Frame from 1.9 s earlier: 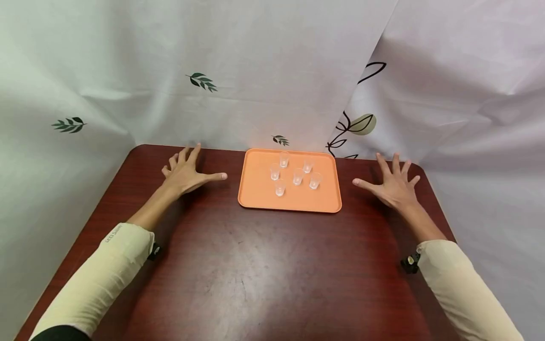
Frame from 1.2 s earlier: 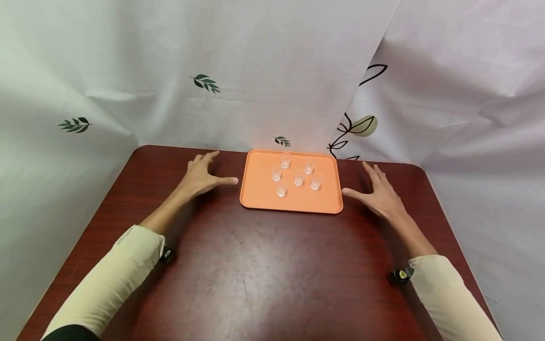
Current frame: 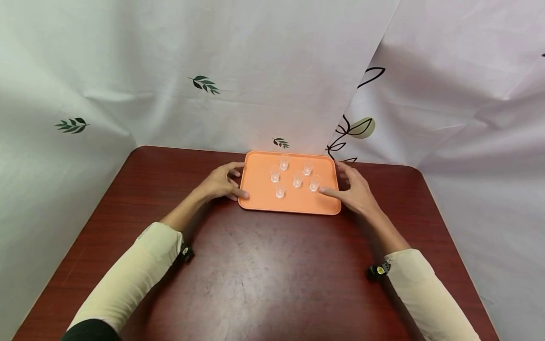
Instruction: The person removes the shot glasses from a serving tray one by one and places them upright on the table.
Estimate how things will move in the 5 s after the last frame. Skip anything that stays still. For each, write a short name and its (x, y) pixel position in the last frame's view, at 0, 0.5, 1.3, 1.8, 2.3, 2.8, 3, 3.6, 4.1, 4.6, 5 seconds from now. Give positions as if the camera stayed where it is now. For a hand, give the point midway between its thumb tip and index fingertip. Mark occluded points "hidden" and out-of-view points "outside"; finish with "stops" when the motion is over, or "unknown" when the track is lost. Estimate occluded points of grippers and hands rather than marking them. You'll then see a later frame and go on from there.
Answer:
clear shot glass: (314, 184) (314, 184) (315, 183) (317, 182) (327, 177) (339, 170) (342, 168) (344, 164) stops
right hand: (326, 175) (315, 180) (310, 182) (310, 181) (320, 176) (334, 166) (338, 163) (341, 156) stops

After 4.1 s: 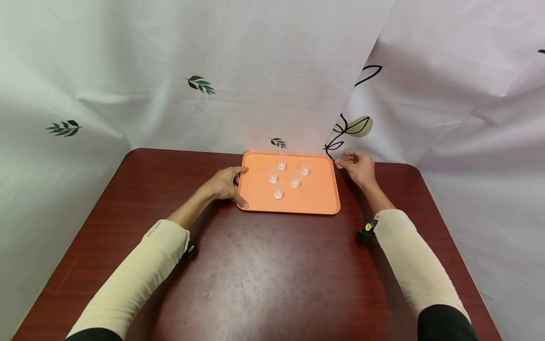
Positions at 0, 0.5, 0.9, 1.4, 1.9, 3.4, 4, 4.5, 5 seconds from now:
clear shot glass: (306, 168) (306, 168) (306, 168) (306, 168) (306, 168) (307, 168) (308, 168) (317, 170) (330, 171)
right hand: (338, 156) (338, 157) (340, 159) (345, 165) (340, 168) (306, 165) (305, 164) (314, 166) (327, 165)

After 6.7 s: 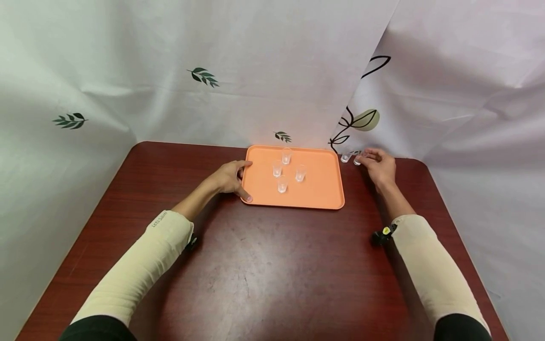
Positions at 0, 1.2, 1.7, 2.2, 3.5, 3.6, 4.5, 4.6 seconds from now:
right hand: (359, 154) (364, 156) (365, 162) (357, 165) (305, 168) (302, 169) (296, 170) (297, 170)

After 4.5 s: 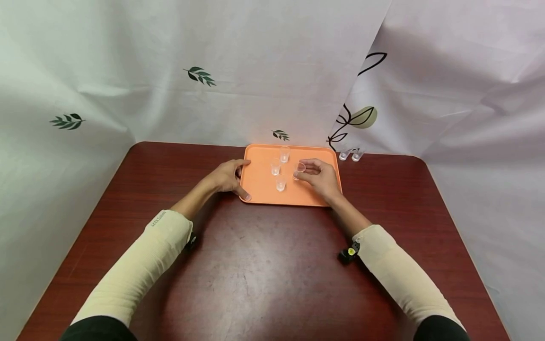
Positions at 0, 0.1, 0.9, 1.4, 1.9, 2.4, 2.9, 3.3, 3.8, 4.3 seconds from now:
clear shot glass: (300, 171) (301, 172) (318, 172) (333, 170) (347, 170) (361, 167) (369, 164) (370, 161) stops
right hand: (294, 168) (295, 168) (315, 167) (331, 164) (346, 164) (362, 162) (370, 159) (371, 154) stops

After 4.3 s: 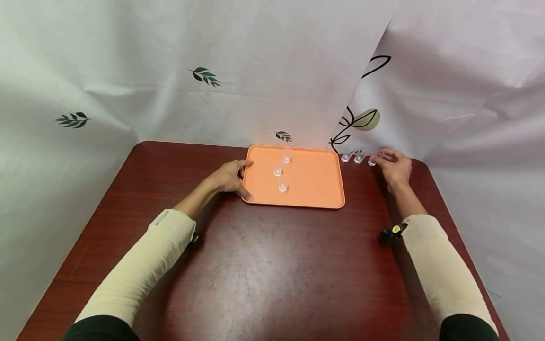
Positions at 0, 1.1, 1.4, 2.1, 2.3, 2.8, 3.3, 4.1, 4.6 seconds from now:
clear shot glass: (283, 185) (283, 185) (283, 185) (283, 185) (283, 185) (283, 185) (284, 184) (286, 184) (295, 185)
right hand: (375, 153) (379, 166) (369, 169) (327, 169) (317, 170) (293, 178) (280, 181) (280, 182) (289, 183)

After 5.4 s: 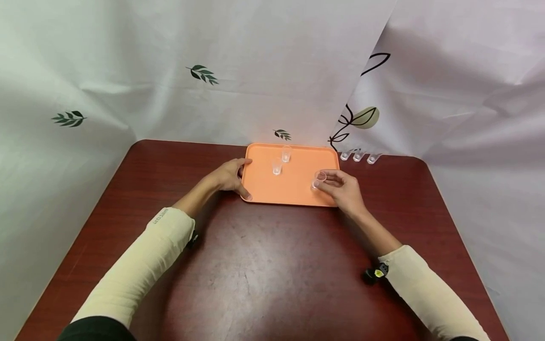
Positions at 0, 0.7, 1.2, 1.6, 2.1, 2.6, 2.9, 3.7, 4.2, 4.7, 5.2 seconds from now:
clear shot glass: (318, 180) (341, 177) (351, 175) (358, 172) (369, 173) (374, 171) stops
right hand: (315, 178) (340, 173) (351, 172) (358, 169) (370, 168) (376, 166) (376, 165) (376, 164) (380, 168) (380, 173) (370, 175)

